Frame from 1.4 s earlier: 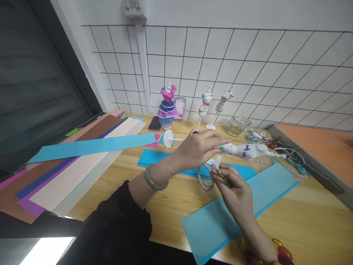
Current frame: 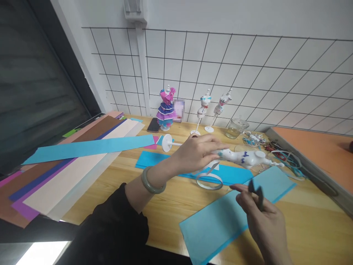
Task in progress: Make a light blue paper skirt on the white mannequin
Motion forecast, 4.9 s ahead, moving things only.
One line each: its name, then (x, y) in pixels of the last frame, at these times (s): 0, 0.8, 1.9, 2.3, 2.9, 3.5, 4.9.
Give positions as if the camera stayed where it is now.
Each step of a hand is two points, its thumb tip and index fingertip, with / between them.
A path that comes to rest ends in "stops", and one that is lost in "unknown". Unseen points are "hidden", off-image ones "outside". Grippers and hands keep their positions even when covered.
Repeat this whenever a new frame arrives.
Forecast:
white mannequin with cream skirt: (225, 154) (227, 158) (228, 160) (229, 161) (228, 159) (217, 147) (212, 140)
small green-handled snips: (256, 194) (233, 175) (233, 173) (233, 175) (232, 175) (229, 185) (237, 144)
thin roll of white tape: (209, 180) (203, 184) (205, 183) (205, 187) (207, 187) (205, 185) (226, 152)
left hand: (219, 156)/(230, 150) (219, 158)/(230, 153) (221, 159)/(233, 155) (223, 161)/(234, 156) (222, 160)/(233, 154) (212, 149)/(223, 142) (215, 139)/(214, 129)
right hand: (237, 192)/(233, 189) (238, 180)/(240, 189) (239, 181)/(237, 182) (239, 182)/(236, 181) (239, 183)/(237, 183) (214, 189)/(223, 195) (228, 148)/(232, 148)

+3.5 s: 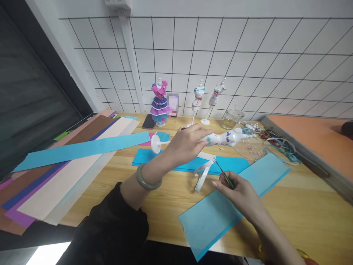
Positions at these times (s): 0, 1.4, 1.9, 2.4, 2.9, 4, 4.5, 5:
white mannequin with cream skirt: (212, 138) (206, 132) (199, 129) (185, 122) (197, 137) (199, 138) (197, 139) (200, 141)
light blue paper sheet with darker edge: (229, 205) (229, 205) (229, 205) (229, 205) (229, 205) (229, 205) (255, 183) (249, 186)
small green-handled snips: (225, 176) (233, 135) (220, 138) (226, 141) stops
thin roll of white tape: (202, 177) (222, 143) (217, 143) stops
left hand: (207, 141)/(218, 133) (209, 131)/(209, 120) (199, 124)/(198, 120) (183, 118)/(181, 114) (198, 135)/(191, 128) (202, 137)/(194, 131) (200, 138)/(191, 131) (203, 141)/(190, 131)
right hand: (212, 180)/(220, 186) (225, 139)/(229, 139) (219, 142)/(223, 139) (207, 167)/(206, 166) (197, 216)/(199, 217) (199, 220)/(199, 213) (202, 194)/(199, 188) (209, 167)/(209, 171)

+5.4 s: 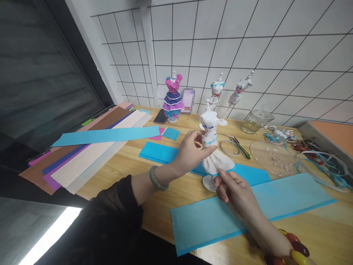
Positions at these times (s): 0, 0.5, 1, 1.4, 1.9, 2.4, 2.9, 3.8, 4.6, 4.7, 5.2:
white mannequin with cream skirt: (210, 147) (212, 149) (212, 148) (214, 146) (216, 162) (229, 174) (245, 163) (242, 163) stops
left hand: (217, 147)/(209, 135) (219, 149)/(209, 136) (219, 149)/(206, 138) (217, 147)/(204, 134) (218, 153)/(213, 142) (228, 161)/(220, 152) (228, 174)/(223, 155) (216, 167)/(218, 159) (217, 175)/(220, 161) (216, 174)/(220, 160) (213, 151)/(213, 141)
right hand: (219, 170)/(217, 183) (221, 173)/(228, 191) (209, 179)/(211, 188) (202, 184)/(200, 190) (247, 159)/(231, 161) (237, 158)/(227, 157) (261, 151)/(253, 151) (260, 152)/(252, 151) (261, 152)/(253, 154) (261, 152)/(254, 154) (258, 154)/(250, 160)

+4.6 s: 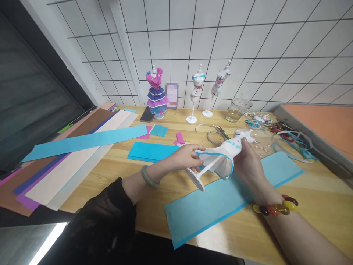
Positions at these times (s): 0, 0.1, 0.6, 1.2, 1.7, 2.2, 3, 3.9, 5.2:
white mannequin with cream skirt: (228, 151) (228, 151) (227, 152) (206, 165) (211, 166) (212, 162) (193, 128) (195, 128) (195, 136)
light blue paper sheet with darker edge: (236, 194) (236, 194) (236, 194) (236, 194) (236, 194) (236, 194) (236, 194) (252, 198) (242, 173)
left hand: (205, 165)/(208, 152) (204, 165)/(207, 150) (199, 143)/(199, 133) (220, 173)/(209, 155) (221, 170)/(219, 158) (222, 175)/(217, 144) (194, 130)/(185, 109) (196, 133)/(191, 116) (196, 146)/(188, 114)
right hand: (242, 138)/(236, 141) (242, 138)/(236, 141) (240, 140)/(233, 147) (219, 155)/(220, 164) (223, 153)/(216, 162) (231, 151)/(231, 160) (185, 209)/(181, 199) (205, 216)/(198, 205) (213, 149)/(208, 143)

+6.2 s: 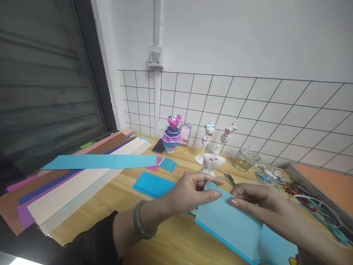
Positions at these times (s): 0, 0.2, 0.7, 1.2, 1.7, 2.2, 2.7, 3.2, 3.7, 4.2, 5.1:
light blue paper sheet with darker edge: (251, 232) (249, 229) (245, 223) (249, 225) (241, 232) (245, 233) (249, 227) (244, 230) (237, 239) (237, 237) (242, 235)
left hand: (226, 197)/(225, 188) (225, 196)/(214, 202) (220, 189)/(215, 195) (219, 186)/(216, 190) (227, 199)/(221, 175) (228, 202)/(225, 204) (227, 200)/(225, 184) (228, 213)/(223, 192) (221, 209)/(218, 212) (219, 205)/(218, 208) (217, 200)/(214, 202)
right hand: (228, 200)/(233, 209) (227, 197)/(233, 205) (229, 201)/(236, 207) (232, 199)/(237, 204) (223, 206)/(227, 208) (229, 211)/(232, 215) (243, 193)/(257, 213) (236, 205)/(239, 210) (226, 208)/(231, 216) (224, 211)/(220, 210) (219, 201)/(216, 205)

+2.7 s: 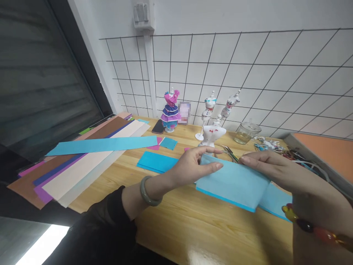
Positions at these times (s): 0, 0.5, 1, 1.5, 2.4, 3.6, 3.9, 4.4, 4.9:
light blue paper sheet with darker edge: (245, 188) (241, 191) (235, 198) (235, 196) (240, 195) (234, 182) stops
left hand: (226, 167)/(224, 154) (226, 178)/(222, 162) (219, 175)/(217, 179) (217, 173)/(217, 176) (215, 168)/(213, 171) (207, 156)/(209, 147) (207, 156)/(210, 147) (206, 156)/(212, 148) (210, 155)/(209, 151)
right hand: (241, 161)/(254, 177) (234, 171)/(237, 176) (224, 174)/(229, 181) (222, 177)/(218, 177) (217, 170)/(215, 173) (211, 156)/(216, 159) stops

